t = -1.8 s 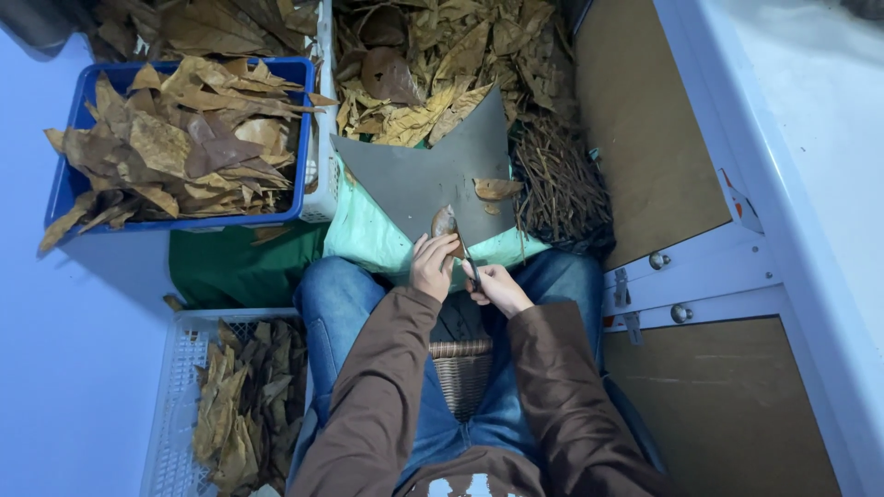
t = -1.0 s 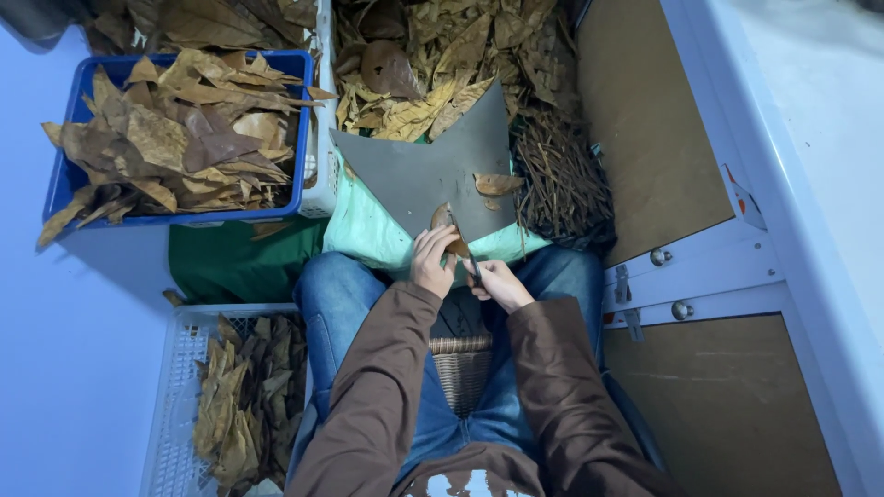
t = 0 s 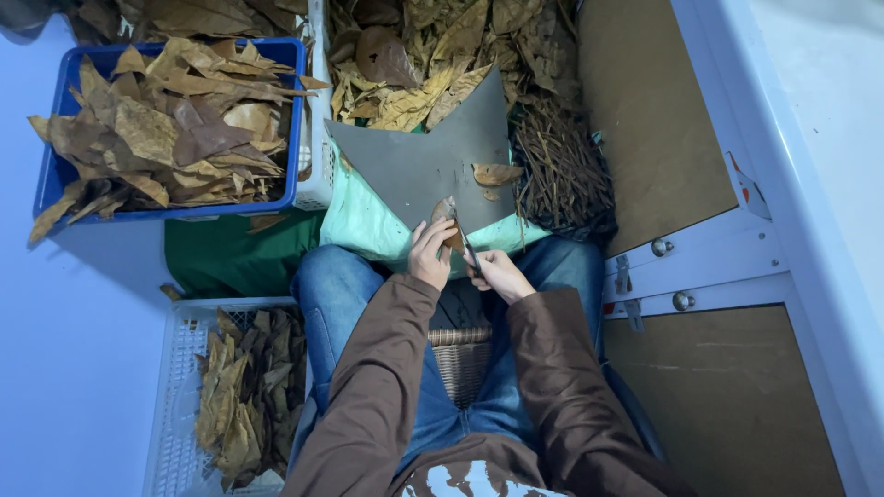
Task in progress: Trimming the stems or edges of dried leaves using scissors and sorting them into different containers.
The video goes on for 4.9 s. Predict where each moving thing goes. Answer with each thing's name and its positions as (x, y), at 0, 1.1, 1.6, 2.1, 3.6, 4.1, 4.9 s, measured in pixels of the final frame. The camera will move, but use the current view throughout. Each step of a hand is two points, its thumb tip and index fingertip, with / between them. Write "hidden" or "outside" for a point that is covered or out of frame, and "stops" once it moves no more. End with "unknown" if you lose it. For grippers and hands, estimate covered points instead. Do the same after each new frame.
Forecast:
brown leaf half with midrib: (447, 221) (455, 229) (455, 227) (456, 228) (460, 233) stops
right hand: (458, 251)/(469, 274) (462, 245)/(468, 270) (459, 240)/(466, 270) (462, 245)/(467, 269) (464, 242)/(472, 268) (464, 241)/(470, 265) (471, 234)/(474, 261)

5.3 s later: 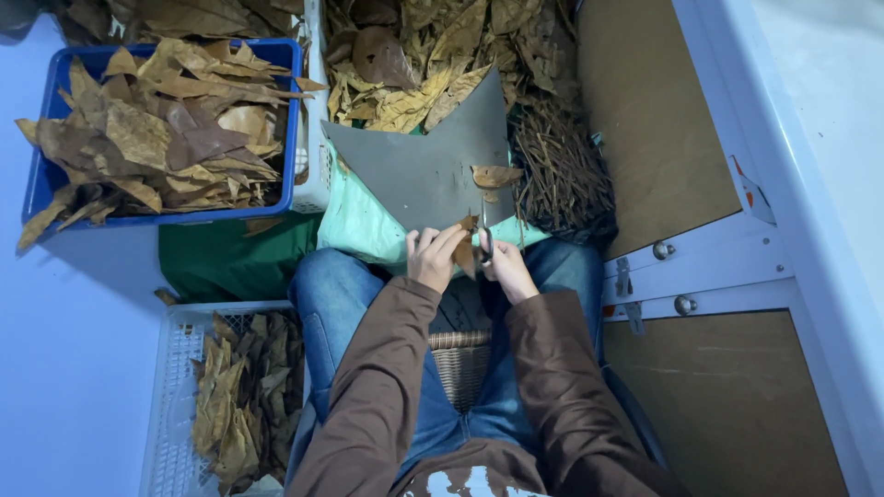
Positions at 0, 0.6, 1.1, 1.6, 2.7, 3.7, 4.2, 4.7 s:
black-handled scissors: (485, 237) (496, 234) (467, 246) (469, 247) (467, 241) (431, 208) stops
brown leaf half with midrib: (463, 248) (447, 240) (427, 217) (420, 211) (425, 209) (422, 205) (405, 201) (405, 206)
brown cut leaf half: (495, 177) (495, 177) (495, 177) (495, 177) (495, 177) (495, 177) (483, 173) (429, 220)
left hand: (445, 240)/(463, 232) (429, 233)/(443, 218) (433, 246)/(443, 209) (458, 234)/(459, 224) (431, 217)/(436, 197) (454, 227)/(453, 215) (430, 218)/(431, 209) (399, 224)/(401, 205)
right hand: (478, 231)/(481, 257) (488, 230)/(485, 257) (465, 240)/(468, 267) (460, 241)/(464, 270) (462, 248)/(469, 271) (489, 191)/(499, 199) (490, 194)/(497, 178) (441, 208)/(448, 206)

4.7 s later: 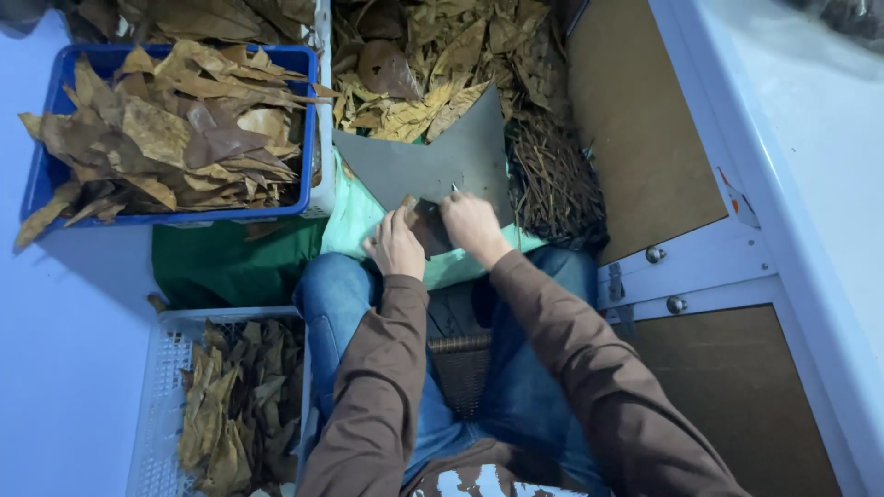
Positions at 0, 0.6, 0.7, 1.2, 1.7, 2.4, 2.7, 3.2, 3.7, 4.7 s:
brown leaf half with midrib: (409, 211) (415, 219) (416, 219) (421, 206) (420, 208) (381, 86) hidden hidden hidden hidden
brown cut leaf half: (431, 225) (427, 222) (430, 221) (436, 223) (422, 215) (388, 90) hidden hidden hidden hidden
left hand: (403, 228)/(404, 209) (404, 225)/(412, 212) (406, 225)/(412, 212) (407, 225)/(414, 212) (403, 221)/(408, 210) (439, 227)/(437, 219) (424, 236)/(428, 239) (439, 224)/(438, 234) (446, 224)/(440, 228) (397, 215)/(399, 205)
right hand: (443, 213)/(450, 212) (442, 210)/(442, 206) (445, 208)/(444, 204) (450, 209)/(449, 203) (434, 214)/(438, 211) (395, 117)/(397, 109) (259, 78)/(245, 67) (415, 189)/(422, 179) (464, 238)/(475, 218) (482, 192)/(485, 185)

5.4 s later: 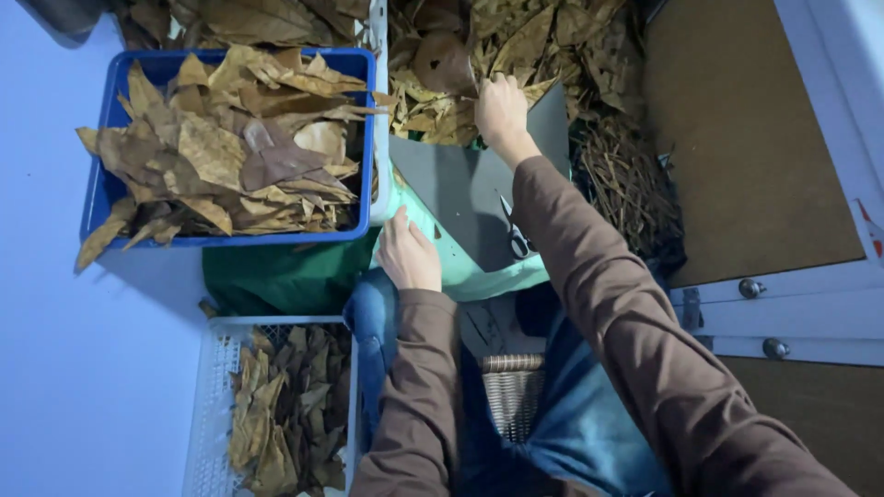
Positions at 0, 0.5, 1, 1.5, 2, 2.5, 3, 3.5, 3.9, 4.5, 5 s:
black-handled scissors: (515, 232) (515, 232) (515, 232) (535, 247) (523, 274) (521, 270) (537, 258) (549, 244) (552, 253) (541, 281) (527, 298)
oval brown dried leaf: (466, 76) (469, 231) (448, 229) (454, 240) (457, 240) (461, 241) (476, 222) (480, 221) (478, 221) (487, 227) (495, 226)
left hand: (410, 226)/(405, 206) (468, 231)/(472, 219) (492, 242)/(491, 235) (497, 242)/(496, 236) (496, 246)/(497, 237) (501, 250)/(504, 241) (516, 254)/(512, 251) (503, 251)/(503, 246) (500, 251)/(501, 244) (511, 267)/(503, 258) (510, 258)/(507, 260)
right hand: (485, 94)/(487, 95) (507, 250)/(503, 249) (560, 264)/(565, 259) (534, 266)/(547, 272) (514, 272)/(515, 297) (514, 266)/(520, 291) (530, 254)/(537, 278) (543, 236)/(546, 264) (544, 240)/(542, 268) (528, 280)/(525, 304) (521, 296)/(521, 322)

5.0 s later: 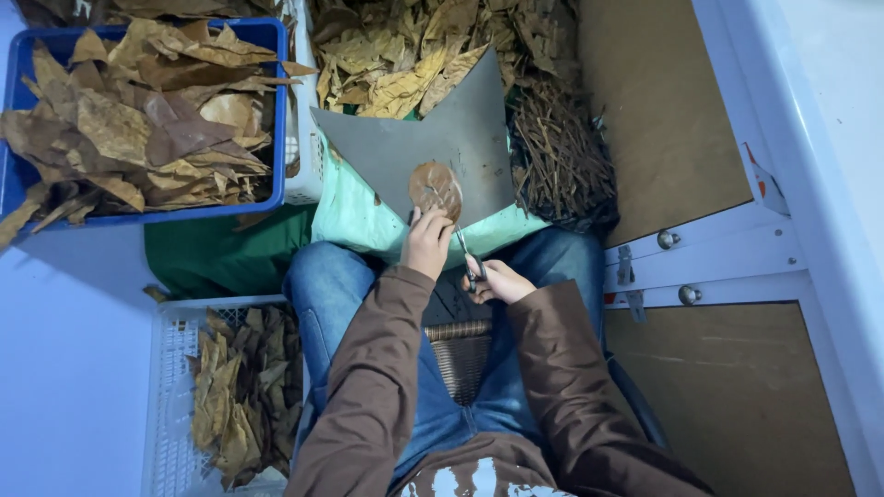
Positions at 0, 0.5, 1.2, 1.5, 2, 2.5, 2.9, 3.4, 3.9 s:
right hand: (461, 258)/(466, 285) (461, 252)/(463, 278) (465, 248)/(468, 277) (460, 247)/(464, 274) (459, 248)/(464, 274) (458, 249)/(464, 273) (458, 245)/(463, 272) (458, 241)/(461, 269) (457, 238)/(461, 266)

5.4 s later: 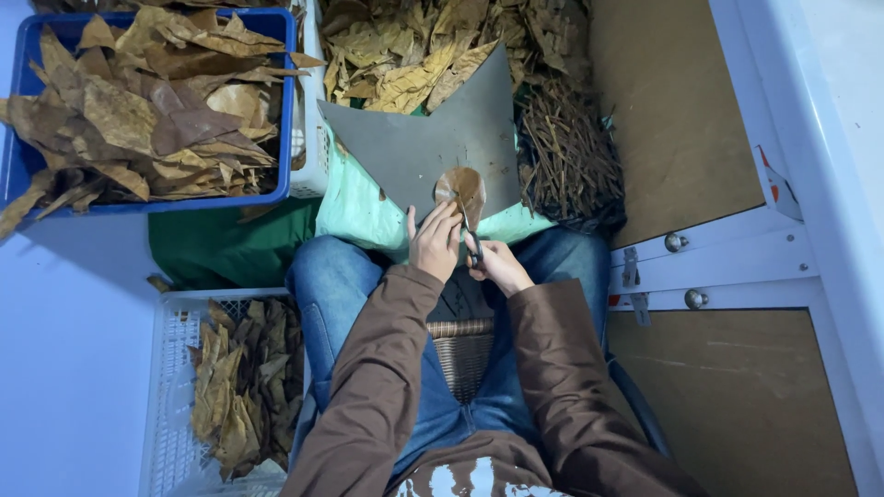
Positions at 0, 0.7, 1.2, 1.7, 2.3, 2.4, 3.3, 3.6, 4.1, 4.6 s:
oval brown dried leaf: (461, 195) (459, 196) (459, 197) (459, 199) (464, 205) (465, 205) (466, 209) stops
left hand: (460, 222)/(460, 217) (459, 225)/(460, 222) (459, 230)/(461, 219) (459, 230)/(459, 229) (463, 232)/(461, 232) (464, 232)/(459, 232) (463, 236)/(458, 218) (455, 223)/(456, 223) (456, 223)/(457, 225) (442, 238)/(456, 219)

